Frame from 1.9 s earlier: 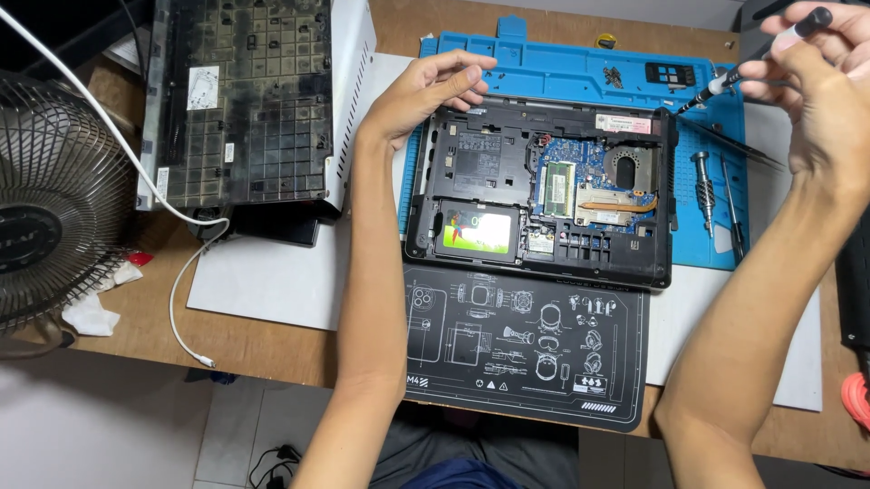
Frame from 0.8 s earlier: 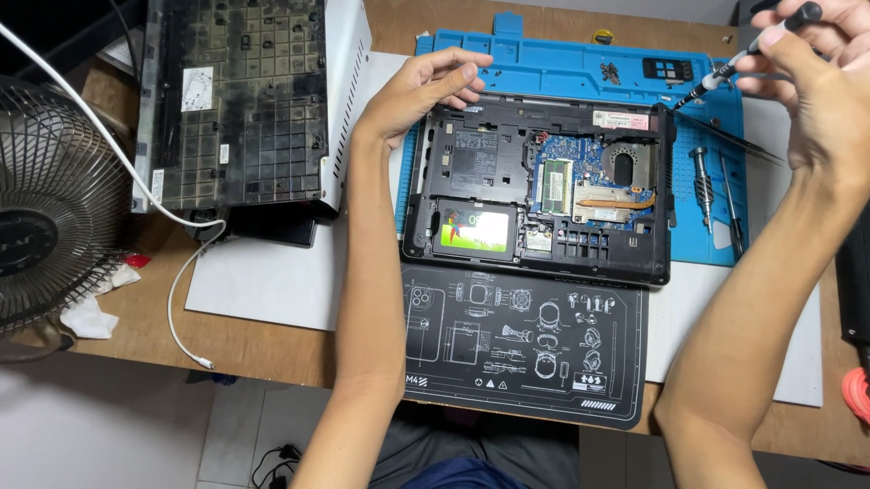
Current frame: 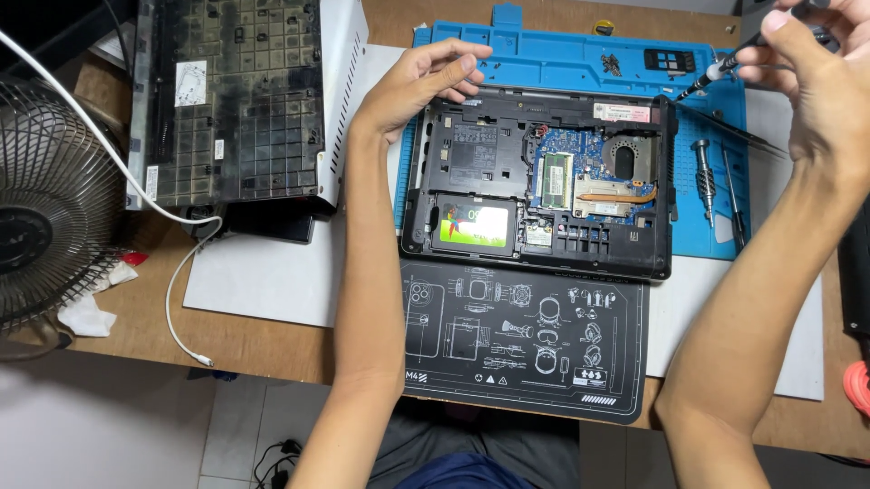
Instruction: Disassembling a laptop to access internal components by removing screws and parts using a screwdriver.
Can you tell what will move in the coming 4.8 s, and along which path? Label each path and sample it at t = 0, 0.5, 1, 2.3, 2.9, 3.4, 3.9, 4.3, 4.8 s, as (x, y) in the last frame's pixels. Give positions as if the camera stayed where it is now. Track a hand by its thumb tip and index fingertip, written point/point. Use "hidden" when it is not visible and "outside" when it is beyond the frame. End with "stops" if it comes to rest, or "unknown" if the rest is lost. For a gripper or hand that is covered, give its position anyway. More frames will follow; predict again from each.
black and grey precision screwdriver: (745, 54) (750, 45) (756, 45) (730, 90) (696, 131) (695, 186) (683, 207) (665, 210) (666, 210)
left hand: (474, 61)/(492, 55) (474, 61)/(492, 55) (476, 62)/(493, 53) (498, 70)/(515, 61) (543, 85)/(561, 76) (608, 128)/(627, 113) (638, 193)/(664, 177) (639, 216)/(674, 203) (646, 237)/(660, 225)
right hand: (770, 21)/(788, 0) (784, 13)/outside (801, 11)/outside (768, 55)/(790, 15) (722, 129)/(751, 81) (731, 193)/(740, 152) (719, 214)/(726, 170) (698, 219)/(703, 173) (696, 219)/(705, 176)

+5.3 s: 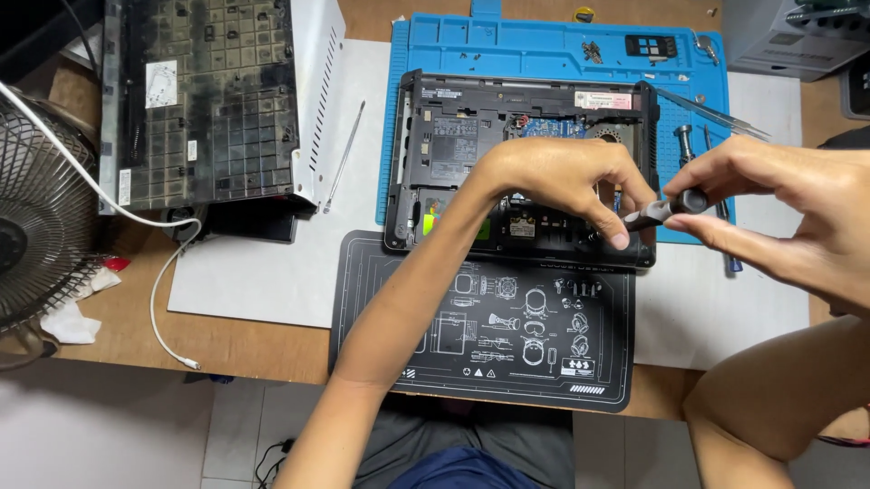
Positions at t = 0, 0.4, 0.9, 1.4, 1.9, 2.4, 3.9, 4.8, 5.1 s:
black and grey precision screwdriver: (644, 217) (645, 230) (646, 234) (639, 235) (640, 240) (635, 237) (640, 237) (634, 237) (633, 236)
left hand: (629, 253)/(629, 238) (626, 262)/(631, 253) (626, 267)/(638, 261) (617, 263)/(639, 263) (633, 266)/(640, 247) (628, 269)/(638, 229) (636, 270)/(639, 230) (631, 252)/(641, 249) (628, 268)/(655, 232)
right hand: (672, 234)/(671, 189) (674, 249)/(675, 211) (677, 253)/(677, 218) (675, 251)/(664, 222) (667, 259)/(697, 235) (669, 256)/(681, 226) (673, 256)/(688, 229) (661, 257)/(668, 228) (662, 255)/(669, 224)

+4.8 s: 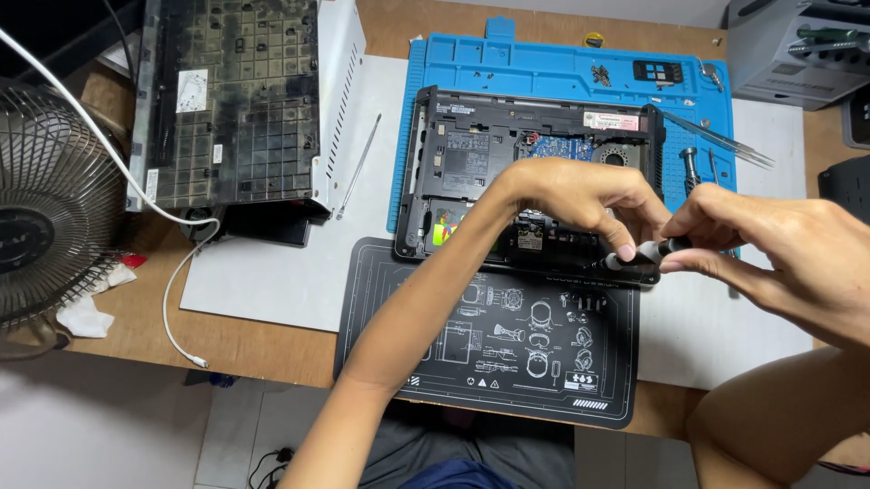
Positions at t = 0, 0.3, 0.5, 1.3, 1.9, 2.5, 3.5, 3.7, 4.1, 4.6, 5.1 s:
black and grey precision screwdriver: (642, 253) (640, 253) (641, 254) (644, 251) (644, 249) (641, 248) (642, 249) (656, 237) (666, 204) stops
left hand: (639, 267)/(648, 265) (635, 283)/(662, 249) (638, 288)/(658, 251) (642, 285)/(654, 244) (640, 282)/(668, 243) (636, 279)/(679, 236) (648, 272)/(664, 261) (656, 263)/(657, 253) (670, 231)/(671, 225) stops
right hand: (668, 274)/(675, 246) (669, 272)/(676, 242) (667, 274)/(676, 246) (672, 267)/(684, 243) (670, 265)/(682, 238) (672, 263)/(684, 233) (672, 264)/(681, 239) (682, 251)/(692, 222) (690, 221)/(705, 185) (687, 216)/(703, 183) (684, 213)/(698, 183)

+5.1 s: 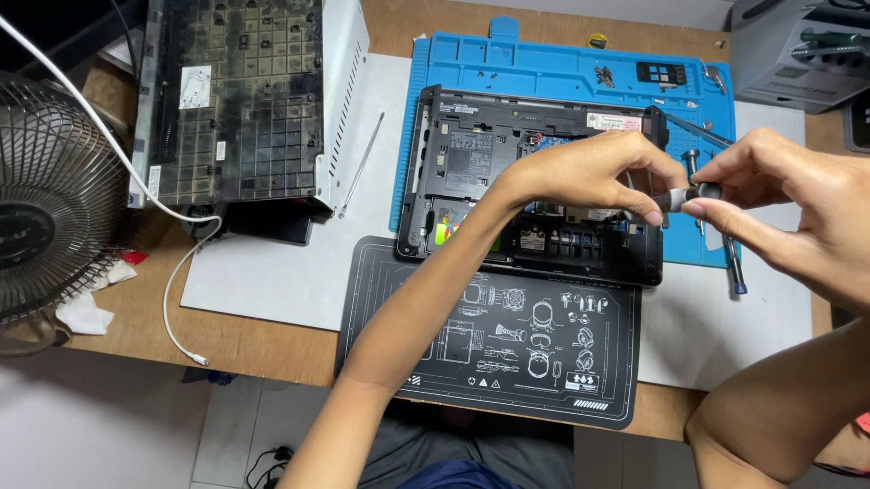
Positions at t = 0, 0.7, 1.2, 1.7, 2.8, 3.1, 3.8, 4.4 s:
black and grey precision screwdriver: (666, 202) (663, 202) (663, 205) (660, 210) (657, 208) (658, 208) (648, 216) (656, 211)
left hand: (669, 230)/(671, 222) (665, 228)/(661, 220) (661, 231)/(661, 224) (656, 233)/(659, 227) (645, 228)/(648, 217) (648, 224)/(652, 223) (611, 91)/(643, 58) (650, 234)/(658, 223)
right hand: (689, 214)/(702, 184) (686, 213)/(700, 184) (686, 214)/(700, 187) (685, 218)/(695, 196) (680, 214)/(694, 192) (680, 214)/(693, 196) (668, 222)/(698, 200) (677, 221)/(699, 199)

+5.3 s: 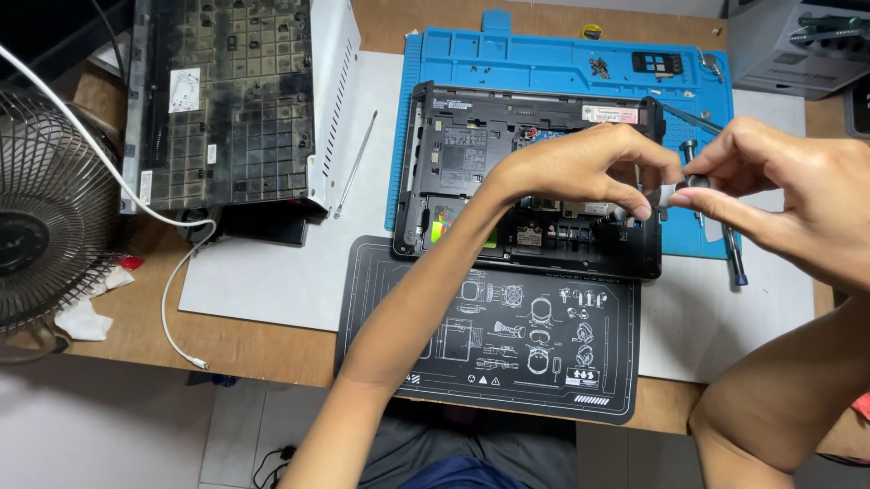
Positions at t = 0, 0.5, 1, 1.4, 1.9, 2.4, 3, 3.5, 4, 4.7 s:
left hand: (657, 221)/(661, 211) (658, 231)/(645, 202) (665, 232)/(652, 199) (647, 214)/(650, 215) (644, 227)/(648, 210) (654, 217)/(659, 216) (654, 239)/(646, 191) (639, 239)/(654, 207) (663, 240)/(656, 199) (642, 227)/(646, 217)

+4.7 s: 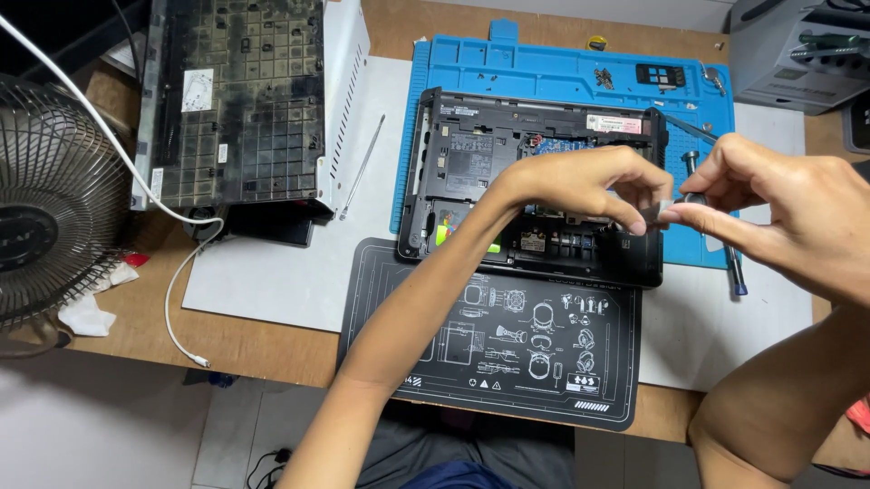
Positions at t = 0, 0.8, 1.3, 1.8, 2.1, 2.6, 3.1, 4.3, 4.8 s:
black and grey precision screwdriver: (654, 212) (652, 213) (652, 213) (649, 212) (650, 213) (663, 203) (694, 156) (666, 109) (663, 111)
left hand: (647, 235)/(651, 226) (634, 236)/(631, 226) (625, 241)/(633, 228) (623, 241)/(626, 227) (625, 261)/(629, 215) (585, 224)/(604, 221) (586, 162)/(629, 153) (628, 127)/(654, 108) (663, 133)/(651, 121)
right hand: (672, 221)/(699, 199) (672, 221)/(701, 199) (674, 218)/(697, 193) (672, 217)/(694, 194) (673, 218)/(693, 194) (690, 206)/(706, 177) (724, 136)/(750, 113) (684, 86)/(705, 79) (663, 87)/(714, 94)

